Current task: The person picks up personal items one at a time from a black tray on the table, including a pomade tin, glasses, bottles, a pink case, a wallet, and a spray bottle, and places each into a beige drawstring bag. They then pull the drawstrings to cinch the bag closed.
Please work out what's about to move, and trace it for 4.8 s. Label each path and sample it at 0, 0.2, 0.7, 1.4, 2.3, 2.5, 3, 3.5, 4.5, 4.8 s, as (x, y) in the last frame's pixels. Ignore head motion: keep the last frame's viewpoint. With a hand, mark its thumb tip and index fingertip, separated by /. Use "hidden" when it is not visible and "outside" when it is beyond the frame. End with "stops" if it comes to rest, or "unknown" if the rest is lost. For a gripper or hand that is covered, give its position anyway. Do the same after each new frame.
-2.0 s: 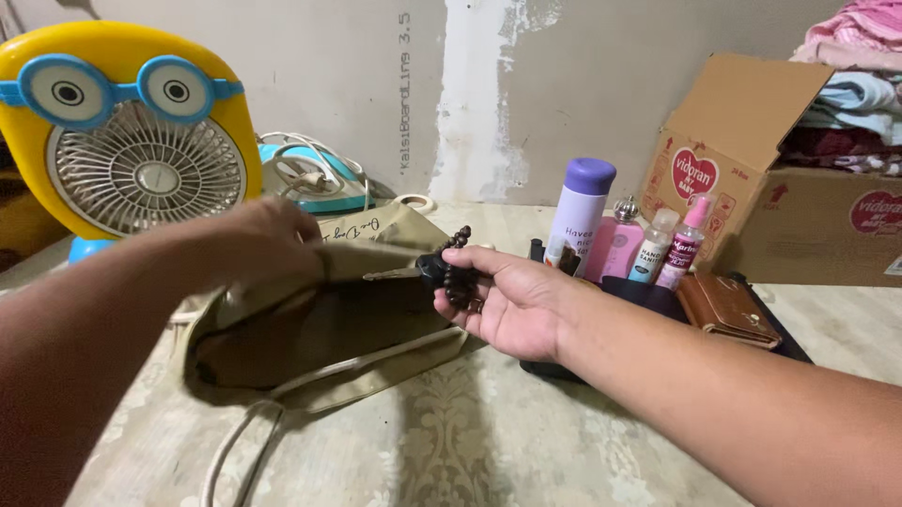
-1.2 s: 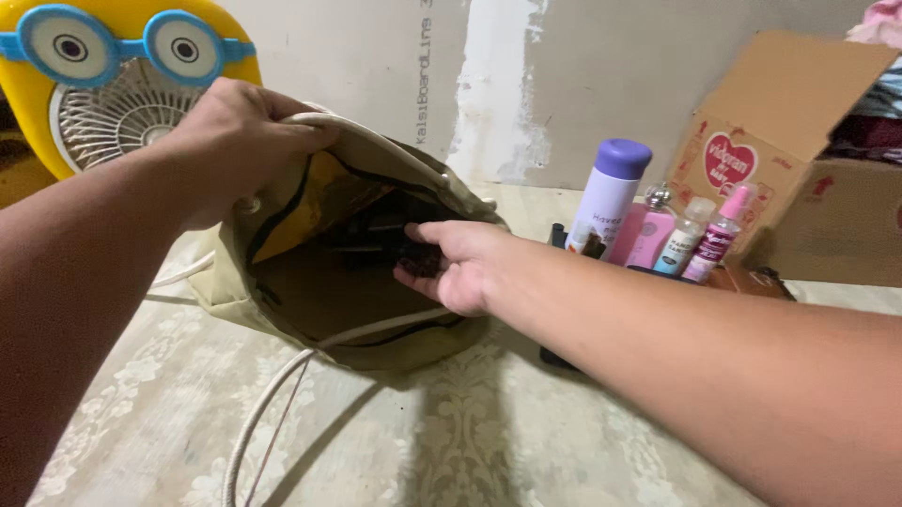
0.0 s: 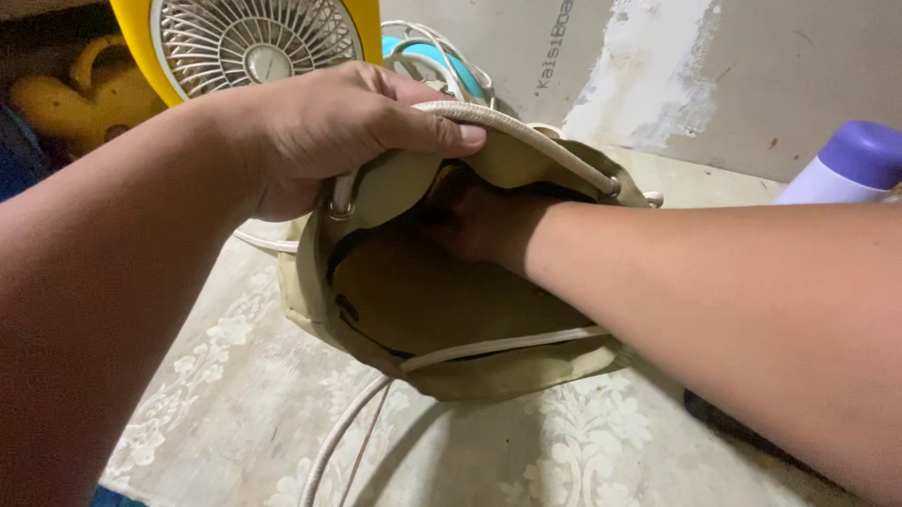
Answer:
beige drawstring bag: (458, 268) (449, 270) (460, 267) (487, 311) (591, 315) stops
key with dark beaded keychain: (437, 215) (435, 219) (429, 234) hidden hidden hidden hidden hidden hidden hidden
gold pomade tin: hidden hidden hidden (749, 328) (749, 328) (749, 328) (749, 328) (748, 321) (763, 237) (724, 218)
left hand: (475, 145)/(482, 157) (470, 152)/(474, 162) (453, 120)/(447, 113) (506, 194)/(485, 172) (773, 170)/(725, 213) (884, 133)/(773, 217) (843, 288)/(820, 271) (848, 297)/(832, 294) outside/(843, 207) (872, 170)/(820, 193)
right hand: (419, 187)/(404, 175) (415, 190)/(401, 175) (458, 202)/(439, 194) (599, 217)/(562, 246) outside outside (863, 323)/(865, 310) (798, 384)/(823, 333) outside outside/(870, 187)

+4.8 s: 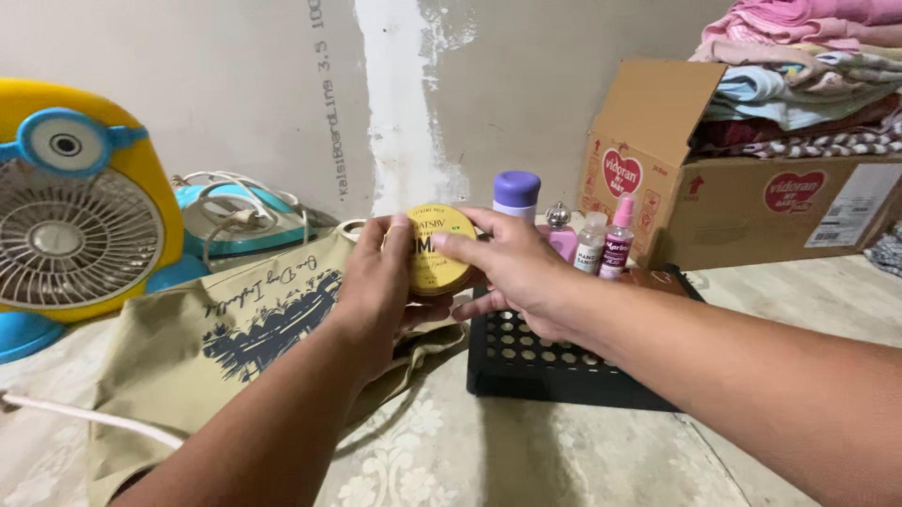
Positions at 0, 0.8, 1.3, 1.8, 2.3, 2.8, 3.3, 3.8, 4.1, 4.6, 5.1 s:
beige drawstring bag: (268, 352) (262, 347) (260, 357) (244, 328) (260, 336) (269, 343) (274, 346) (275, 351) (292, 358) (280, 328) (280, 328)
gold pomade tin: (437, 251) (391, 276) (374, 281) (314, 316) (243, 343) (262, 344) hidden hidden hidden hidden hidden
left hand: (405, 218)/(418, 231) (272, 473)/(302, 353) (223, 293)/(226, 291) (164, 234)/(165, 239) (162, 254)/(174, 261) (172, 262)/(193, 272) (172, 276)/(186, 278) (223, 301)/(225, 287) (284, 343)/(281, 324) (402, 262)/(404, 264) (471, 229)/(471, 247)
right hand: (443, 237)/(437, 221) (410, 248)/(394, 258) (385, 268)/(372, 273) (317, 307)/(316, 313) (249, 322)/(242, 324) (221, 315)/(213, 316) (229, 325)/(209, 326) (316, 318)/(305, 324) (367, 306)/(365, 315) (445, 270)/(443, 277) (522, 234)/(522, 244)

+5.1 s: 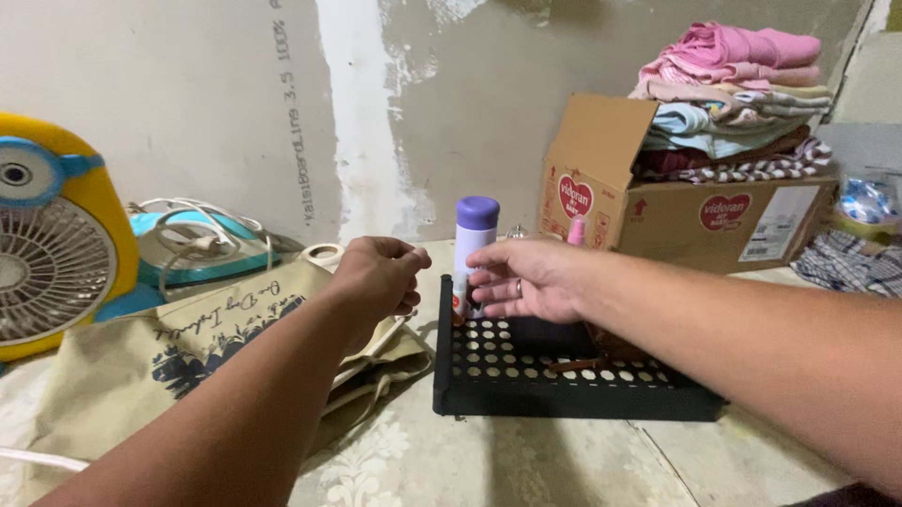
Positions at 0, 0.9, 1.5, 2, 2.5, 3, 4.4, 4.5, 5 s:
beige drawstring bag: (225, 366) (225, 366) (225, 366) (225, 366) (225, 366) (225, 366) (218, 387) (223, 369) (216, 320)
lavender bottle with purple cap: (474, 251) (477, 254) (476, 256) (480, 188) (461, 195) (430, 249) (348, 312) (341, 318) (289, 351)
left hand: (423, 255)/(424, 272) (464, 275)/(461, 276) (455, 252)/(453, 250) (450, 236)/(450, 234) (474, 224)/(419, 195) (432, 249)/(438, 254) (181, 359)/(183, 353) (158, 297)/(153, 307) (113, 237)/(117, 237)
right hand: (472, 258)/(473, 267) (474, 230)/(505, 195) (457, 234)/(484, 213) (464, 164)/(493, 142) (461, 139)/(480, 153) (475, 168)/(428, 215) (321, 244)/(306, 301) (311, 242)/(286, 312) (281, 293)/(265, 327)

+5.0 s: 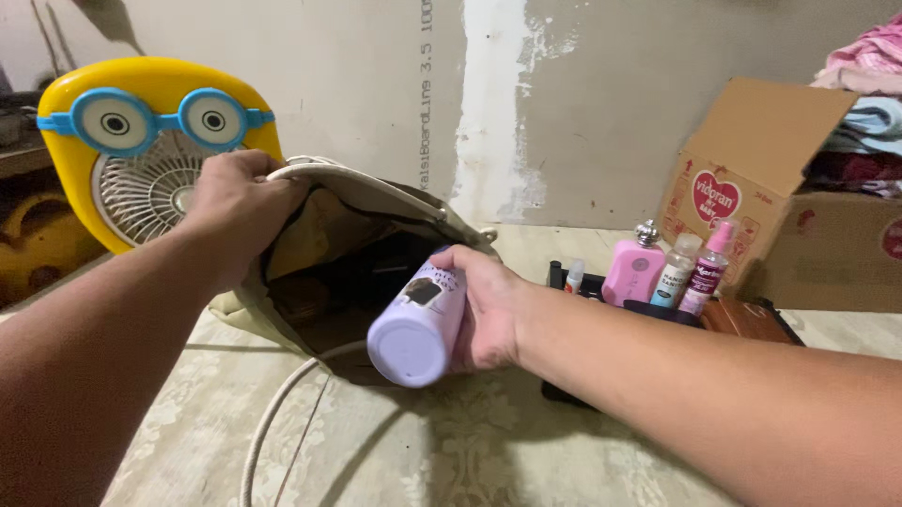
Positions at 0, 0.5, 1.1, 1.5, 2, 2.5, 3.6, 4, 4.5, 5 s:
beige drawstring bag: (359, 275) (363, 297) (353, 293) (366, 296) (363, 298) (365, 299) (408, 304) stops
lavender bottle with purple cap: (423, 317) (358, 271) (335, 267) (353, 268) stops
small orange and white bottle: (574, 279) (574, 279) (574, 279) (574, 279) (574, 279) (574, 279) (574, 279) (574, 279) (590, 285) (593, 275)
left hand: (304, 181)/(303, 182) (317, 203)/(323, 199) (312, 209)/(320, 211) (320, 217)/(323, 222) (321, 224)/(330, 224) (331, 228)/(334, 210) (533, 214)/(529, 210) (562, 256)/(566, 249) (556, 273)/(561, 273) (557, 280)/(560, 276)
right hand: (430, 259)/(413, 289) (391, 249)/(371, 258) (376, 237)/(376, 243) (371, 251)/(376, 238) (387, 263)/(387, 265) (397, 269)/(388, 275) (569, 237)/(569, 247) (612, 248)/(606, 255) (584, 271)/(584, 261) (602, 254)/(608, 246)

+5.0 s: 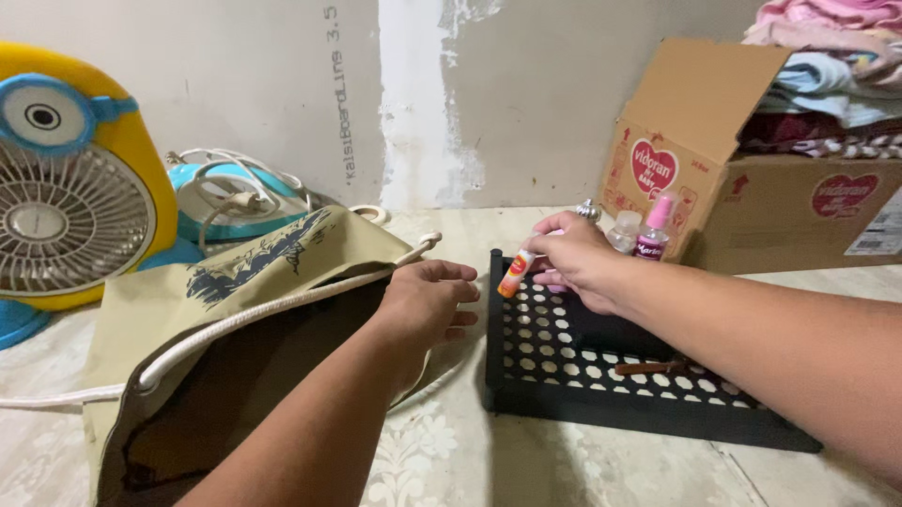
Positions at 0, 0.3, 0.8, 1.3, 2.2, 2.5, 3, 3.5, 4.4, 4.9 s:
beige drawstring bag: (254, 352) (254, 352) (254, 352) (252, 396) (247, 343) (257, 337) (277, 346) (293, 343) (283, 345) (288, 323)
small orange and white bottle: (517, 272) (503, 268) (428, 265) (327, 310) (276, 325) (294, 322) hidden hidden hidden hidden
left hand: (472, 287)/(478, 279) (474, 285)/(467, 265) (422, 271)/(431, 286) (302, 299)/(295, 239) (122, 255)/(135, 240) (123, 264)/(143, 258) (146, 294)/(162, 288) (157, 292)/(167, 286) (203, 294)/(211, 248) (288, 270)/(300, 238)
right hand: (527, 245)/(535, 233) (521, 229)/(513, 224) (451, 213)/(441, 219) (365, 256)/(358, 258) (309, 294)/(300, 305) (319, 297)/(300, 301) (318, 300)/(306, 296) (299, 300)/(278, 291) (350, 282)/(343, 300) (382, 226)/(367, 236)

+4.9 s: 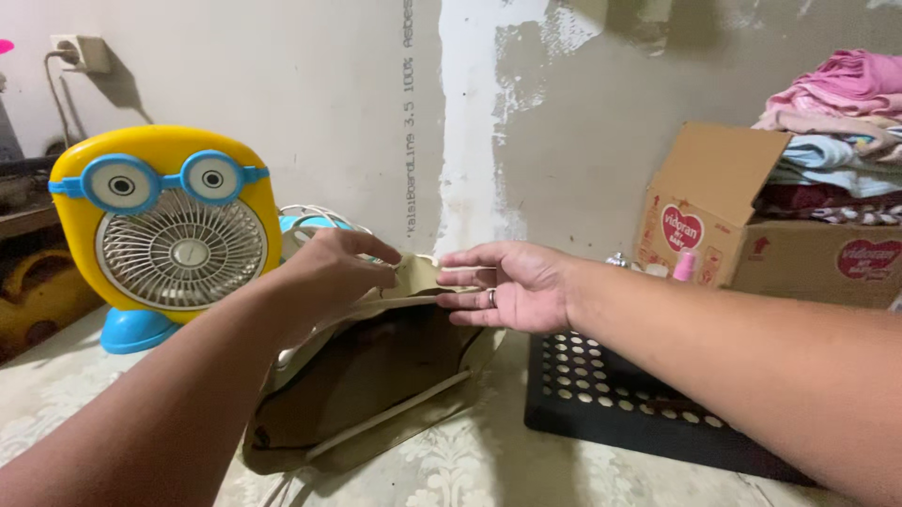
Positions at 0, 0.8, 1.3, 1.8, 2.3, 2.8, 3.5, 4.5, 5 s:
beige drawstring bag: (366, 373) (366, 373) (366, 373) (366, 373) (366, 373) (366, 373) (366, 373) (367, 359) (343, 335)
pink perfume bottle with silver cap: (617, 265) (617, 265) (622, 299) (612, 300) (603, 298) (581, 288) (552, 290) (470, 316) (392, 369)
left hand: (394, 283)/(398, 265) (528, 227)/(527, 250) (577, 268)/(579, 261) (579, 282)/(583, 278) (569, 282)/(571, 277) (587, 274)/(567, 247) (561, 271)/(545, 263) (335, 285)/(329, 282) (318, 248)/(298, 261)
right hand: (458, 257)/(444, 265) (577, 228)/(590, 250) (621, 264)/(631, 235) (618, 293)/(623, 247) (608, 288)/(607, 235) (592, 266)/(585, 237) (563, 250)/(553, 251) (487, 293)/(480, 299) (414, 337)/(411, 349)

